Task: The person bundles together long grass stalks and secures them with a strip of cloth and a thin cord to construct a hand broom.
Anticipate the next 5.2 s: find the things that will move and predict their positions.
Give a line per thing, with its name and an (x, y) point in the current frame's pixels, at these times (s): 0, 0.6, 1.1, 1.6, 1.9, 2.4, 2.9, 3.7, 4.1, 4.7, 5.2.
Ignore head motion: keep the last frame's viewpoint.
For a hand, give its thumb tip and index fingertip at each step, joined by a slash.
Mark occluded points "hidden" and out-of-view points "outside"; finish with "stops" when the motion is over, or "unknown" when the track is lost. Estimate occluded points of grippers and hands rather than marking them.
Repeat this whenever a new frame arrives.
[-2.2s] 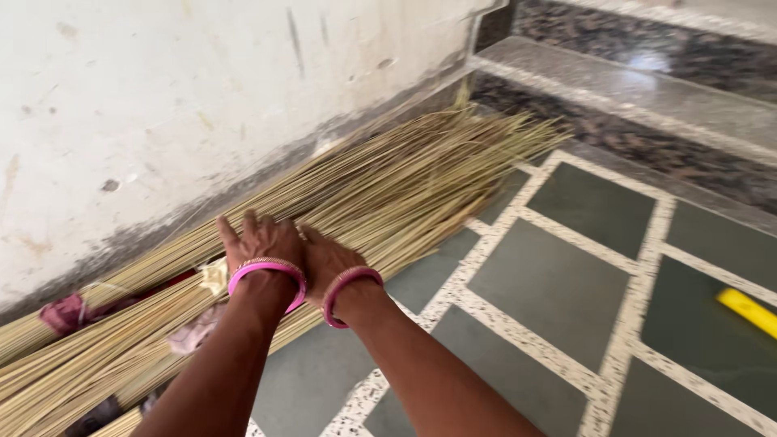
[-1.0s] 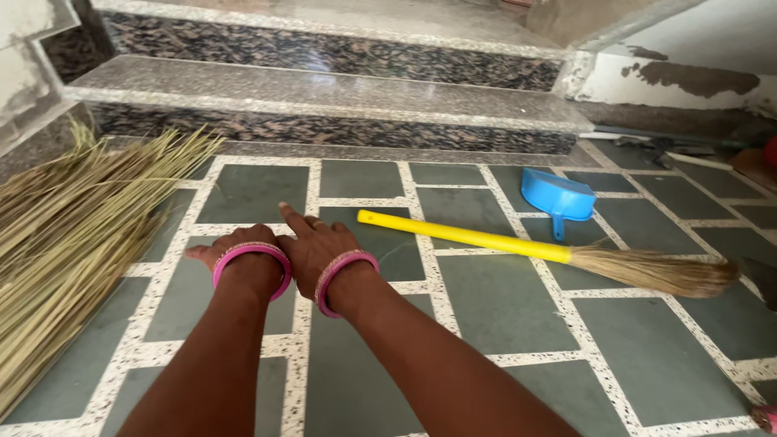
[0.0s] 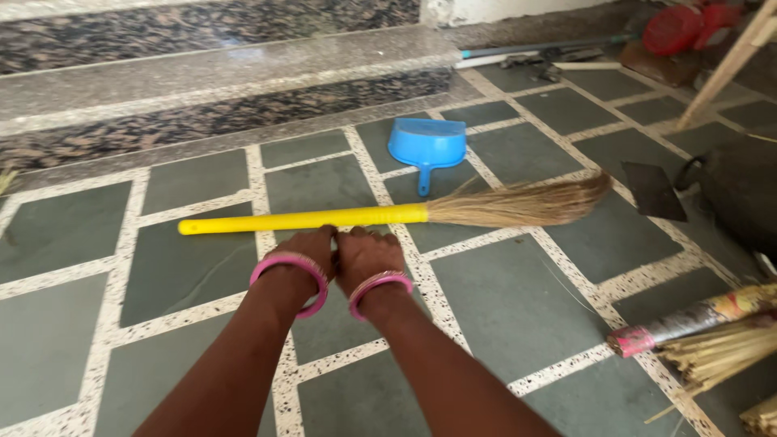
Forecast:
soft broom with orange patterned handle: (728, 306) (728, 306) (728, 306) (728, 306) (728, 306) outside outside (694, 246) (708, 266) stops
metal trowel with wooden handle: hidden outside outside outside outside outside outside outside outside outside (768, 227)
left hand: (329, 258)/(328, 237) (464, 220)/(464, 214) (582, 266)/(571, 241) (626, 271)/(616, 250) (647, 295)/(638, 275) (656, 316)/(642, 297) (605, 277)/(602, 258) (511, 284)/(509, 264) (555, 283)/(556, 258) (647, 247)/(635, 246) (713, 225)/(698, 241)
right hand: (337, 255)/(339, 242) (472, 235)/(474, 219) (588, 264)/(584, 244) (632, 269)/(636, 241) (649, 292)/(650, 261) (665, 297)/(676, 262) (633, 252)/(671, 228) (578, 289)/(556, 255) (606, 271)/(603, 246) (727, 271)/(739, 225) (717, 256)/(735, 232)

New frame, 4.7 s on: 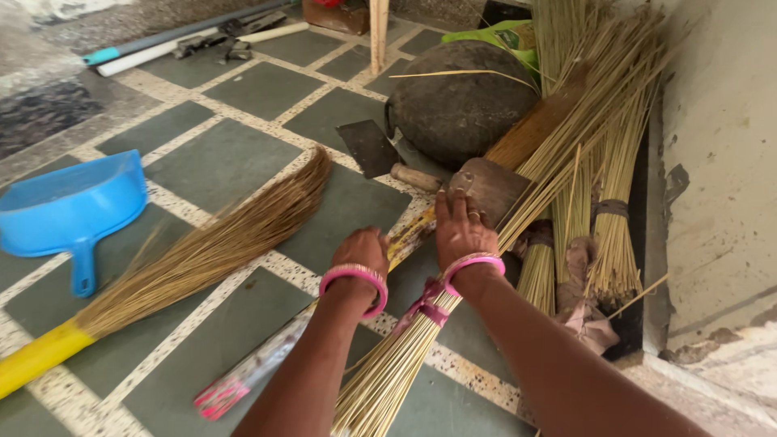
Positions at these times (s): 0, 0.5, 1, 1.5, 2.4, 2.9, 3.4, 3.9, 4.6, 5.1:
metal trowel with wooden handle: (464, 188) (461, 179) (455, 179) (439, 135) (386, 309) (540, 400) (548, 401) (610, 435) outside outside
left hand: (384, 237)/(377, 238) (432, 178)/(429, 196) (441, 175)/(442, 192) (428, 129)/(418, 128) (392, 278)/(384, 232) (526, 373)/(533, 331) (532, 380)/(552, 317) (594, 420)/(611, 338) outside outside
right hand: (455, 236)/(443, 184) (443, 219)/(446, 186) (438, 223)/(436, 197) (412, 189)/(411, 158) (370, 238)/(409, 194) (550, 314)/(582, 313) (578, 293)/(610, 291) (641, 312)/(680, 299) outside outside

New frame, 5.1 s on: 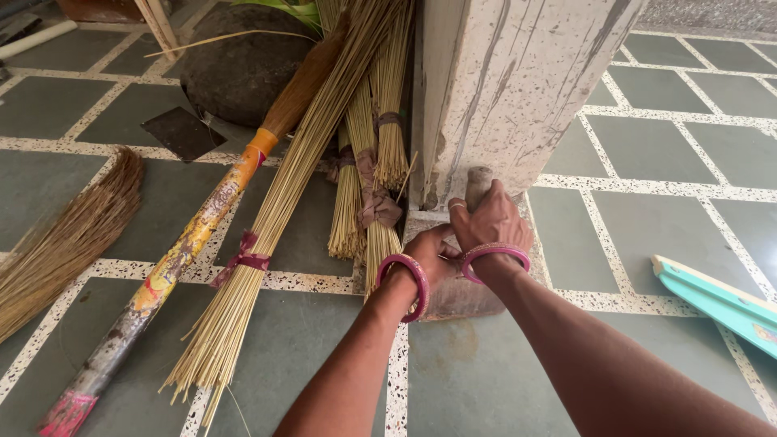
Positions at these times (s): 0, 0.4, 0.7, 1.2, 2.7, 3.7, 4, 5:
soft broom with orange patterned handle: (228, 188) (228, 188) (228, 188) (228, 188) (228, 188) (228, 188) (228, 188) (145, 163)
metal trowel with wooden handle: (461, 261) (467, 256) (453, 270) (436, 287) (478, 243) stops
grass stalk bundle tied with maroon cloth: (297, 164) (297, 164) (297, 164) (297, 164) (297, 164) (297, 164) (290, 153) (281, 135)
left hand: (465, 267)/(470, 231) (471, 260)/(465, 237) (440, 249)/(434, 224) (411, 253)/(412, 211) (396, 237)/(397, 223) (267, 277)/(240, 248) (257, 270)/(236, 252) (66, 284)/(22, 245)
right hand: (457, 204)/(486, 203) (462, 197)/(491, 195) (455, 195)/(482, 164) (419, 231)/(415, 174) (425, 221)/(410, 189) (340, 253)/(346, 223) (260, 248)/(280, 238) (106, 184)/(134, 184)

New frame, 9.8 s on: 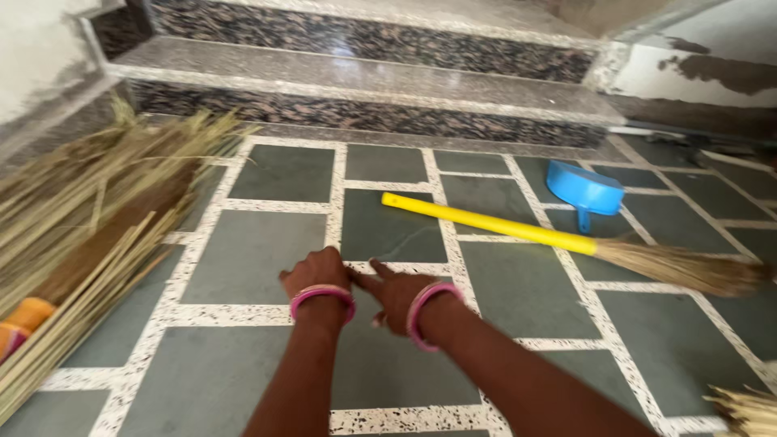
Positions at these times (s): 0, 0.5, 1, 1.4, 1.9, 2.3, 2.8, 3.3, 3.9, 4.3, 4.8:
grass stalk bundle tied with maroon cloth: (747, 410) (747, 410) (747, 410) (747, 410) outside outside outside outside outside (766, 241) (582, 198)
left hand: (338, 272)/(334, 271) (491, 254)/(492, 248) (677, 290)/(673, 293) (745, 336)/(751, 330) (750, 367)/(743, 343) (636, 322)/(637, 290) (691, 316)/(684, 298) (683, 337)/(682, 299) (645, 276)/(648, 242) (552, 257)/(555, 207) (464, 256)/(460, 207)
right hand: (380, 322)/(352, 269) (521, 286)/(510, 243) (682, 301)/(682, 293) (756, 346)/(754, 324) (774, 346)/(768, 326) (724, 343)/(711, 313) (696, 337)/(698, 338) (721, 314)/(703, 312) (718, 253)/(719, 268) (629, 217)/(621, 225) (484, 204)/(491, 211)

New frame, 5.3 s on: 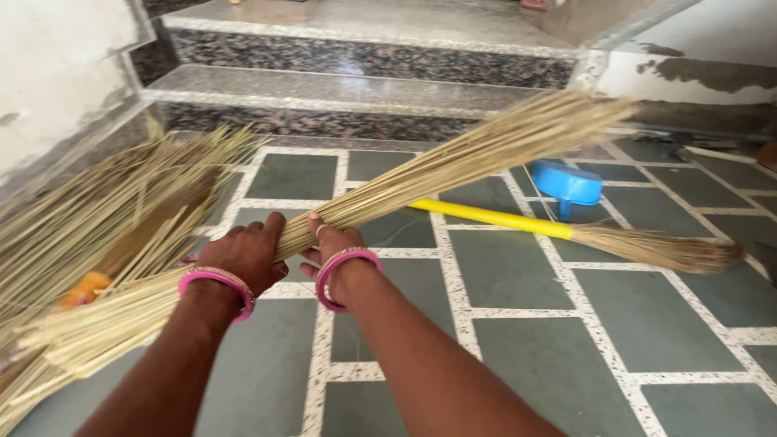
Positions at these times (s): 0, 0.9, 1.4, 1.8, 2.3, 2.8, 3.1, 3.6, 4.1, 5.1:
grass stalk bundle tied with maroon cloth: (370, 200) (74, 245) outside (3, 334) (3, 334) (3, 334) (3, 334) (3, 334) hidden hidden
left hand: (285, 270)/(275, 232) (23, 336)/outside outside outside (187, 311)/(165, 293) (322, 296)/(316, 276) (374, 282)/(369, 248) (505, 244)/(501, 232) (615, 253)/(612, 246) outside
right hand: (310, 215)/(314, 224) (45, 286)/(71, 265) outside (34, 385)/(60, 333) (221, 336)/(190, 299) (351, 305)/(329, 262) (377, 282)/(372, 227) (523, 238)/(524, 220) (634, 255)/(638, 234) outside

